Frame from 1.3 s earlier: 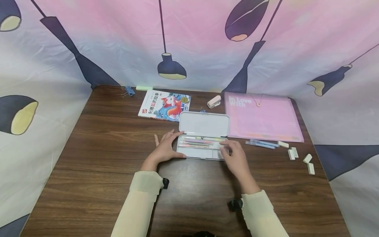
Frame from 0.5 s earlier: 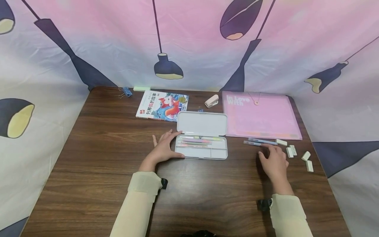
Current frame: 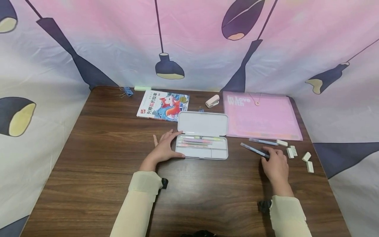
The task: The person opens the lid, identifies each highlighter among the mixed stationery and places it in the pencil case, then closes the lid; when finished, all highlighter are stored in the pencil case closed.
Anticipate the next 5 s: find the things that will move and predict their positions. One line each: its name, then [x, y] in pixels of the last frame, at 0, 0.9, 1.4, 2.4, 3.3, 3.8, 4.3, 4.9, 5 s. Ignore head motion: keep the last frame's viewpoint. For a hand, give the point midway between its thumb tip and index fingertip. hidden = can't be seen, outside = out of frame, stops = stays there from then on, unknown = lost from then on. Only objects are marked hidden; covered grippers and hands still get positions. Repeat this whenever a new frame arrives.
blue highlighter pen: [255, 150] [253, 151] [242, 145] [200, 145] [198, 143] stops
blue highlighter pen: [264, 142] [264, 142] [264, 142] [264, 142] [264, 142] [264, 142] [262, 141] [256, 148] [254, 149]
right hand: [260, 153] [255, 147] [243, 145] [204, 147] [205, 146] [223, 145] [252, 144] [259, 150] [259, 152]

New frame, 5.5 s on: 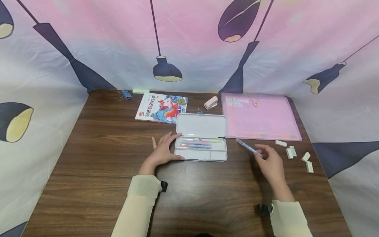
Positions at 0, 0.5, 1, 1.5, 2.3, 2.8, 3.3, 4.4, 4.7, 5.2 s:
white hinged pencil case: [201, 138] [201, 138] [201, 138] [201, 138] [201, 138] [201, 138] [201, 138] [202, 143] [201, 146] [201, 149]
blue highlighter pen: [249, 148] [239, 152] [217, 139] [199, 140] [197, 141] [197, 142] [197, 142] [197, 142] hidden hidden
right hand: [252, 150] [244, 142] [219, 140] [206, 139] [204, 139] [213, 136] [226, 128] [228, 130] [222, 135] [221, 140]

